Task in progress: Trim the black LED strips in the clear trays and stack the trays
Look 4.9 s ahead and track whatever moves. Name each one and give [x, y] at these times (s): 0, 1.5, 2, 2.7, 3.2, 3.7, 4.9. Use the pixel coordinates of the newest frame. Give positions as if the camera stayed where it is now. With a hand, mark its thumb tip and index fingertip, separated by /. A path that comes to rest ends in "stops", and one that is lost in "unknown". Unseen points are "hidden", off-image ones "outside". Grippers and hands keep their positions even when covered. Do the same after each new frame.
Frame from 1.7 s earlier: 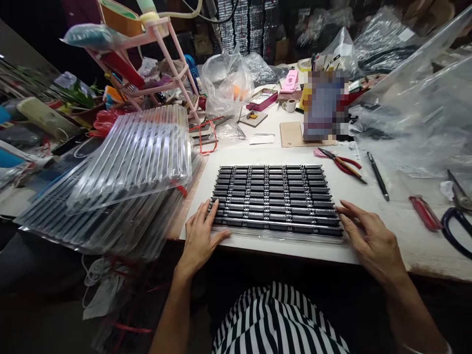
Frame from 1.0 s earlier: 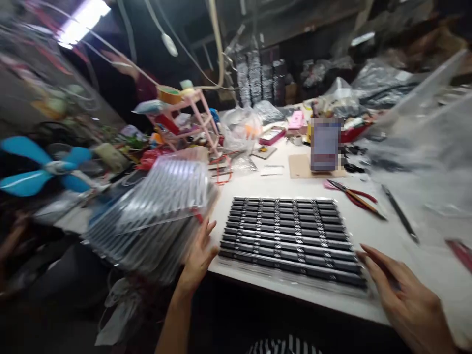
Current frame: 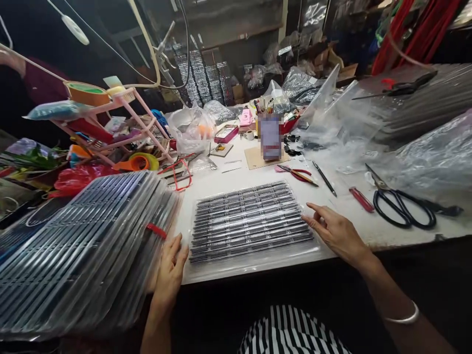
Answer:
clear ribbed plastic tray: [249, 222] [229, 238] stops
clear tray of black LED strips: [70, 246] [70, 246] [70, 246] [70, 246] [78, 266] [181, 298] [272, 238]
left hand: [187, 244]/[184, 233] outside/[100, 330] unknown
right hand: [304, 215]/[303, 204] [164, 197]/[166, 200] [202, 202]/[199, 203] [143, 192]/[139, 186] [134, 192]/[147, 191] [246, 228]/[241, 220] [320, 210]/[301, 200]

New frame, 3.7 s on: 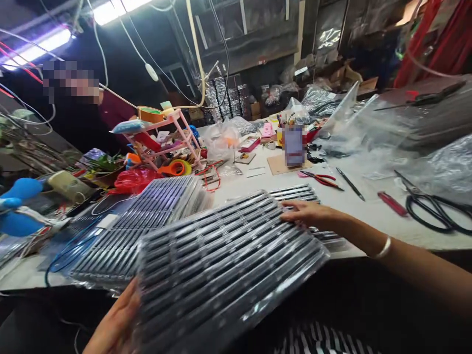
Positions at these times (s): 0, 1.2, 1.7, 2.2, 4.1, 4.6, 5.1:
clear tray of black LED strips: [225, 270] [302, 232] [277, 190] [282, 217] [275, 215] [273, 216] [268, 216]
right hand: [280, 215]/[272, 212] [349, 209]/[328, 199] [327, 167]/[328, 174] [331, 204]/[323, 201] unknown

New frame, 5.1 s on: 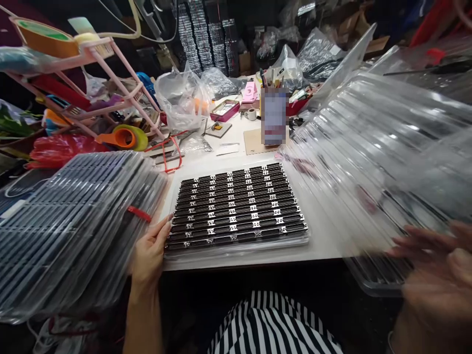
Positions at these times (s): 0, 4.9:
clear tray of black LED strips: [232, 206] [240, 191]

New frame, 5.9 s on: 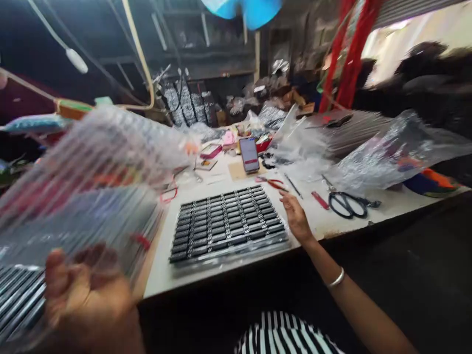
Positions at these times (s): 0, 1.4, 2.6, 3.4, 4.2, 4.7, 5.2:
clear tray of black LED strips: [225, 222] [240, 227] [236, 233] [241, 228] [246, 230] [243, 230] [237, 231]
clear ribbed plastic tray: [92, 187] [84, 228] stops
left hand: [88, 269]/[48, 262] [189, 215]/[182, 205] [175, 212]/[174, 212] [166, 215]/[165, 207] [170, 247]/[169, 237] [202, 268]/[181, 240] [213, 261]/[197, 235]
right hand: [286, 201]/[278, 193] [282, 203]/[281, 203] [266, 193]/[264, 192] [270, 191]/[269, 183] [282, 212]/[279, 205] [288, 217]/[286, 211] [282, 225]/[280, 210]

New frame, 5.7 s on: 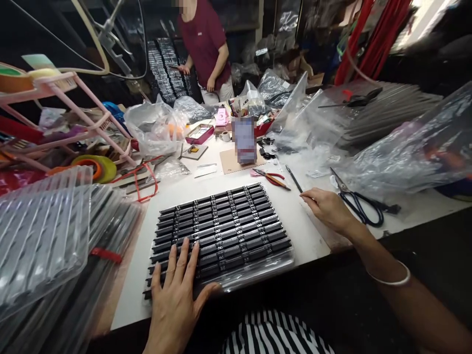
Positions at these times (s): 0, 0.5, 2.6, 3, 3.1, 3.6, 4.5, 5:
orange utility knife: [278, 183] [273, 180] hidden hidden hidden hidden [233, 191] [240, 180]
right hand: [305, 198]/[300, 199] [273, 180]/[277, 179] unknown

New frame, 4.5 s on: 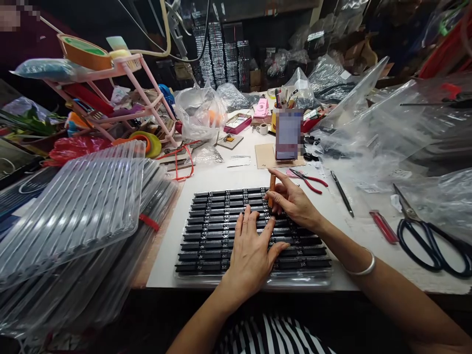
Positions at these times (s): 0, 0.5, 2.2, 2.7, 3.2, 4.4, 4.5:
orange utility knife: [271, 189] [282, 179] hidden hidden hidden [351, 227] [352, 227]
left hand: [285, 242]/[275, 217] [283, 242]/[273, 216] [203, 280]/[187, 240] [208, 283]/[187, 236] unknown
right hand: [268, 193]/[267, 170] [282, 180]/[283, 157] unknown

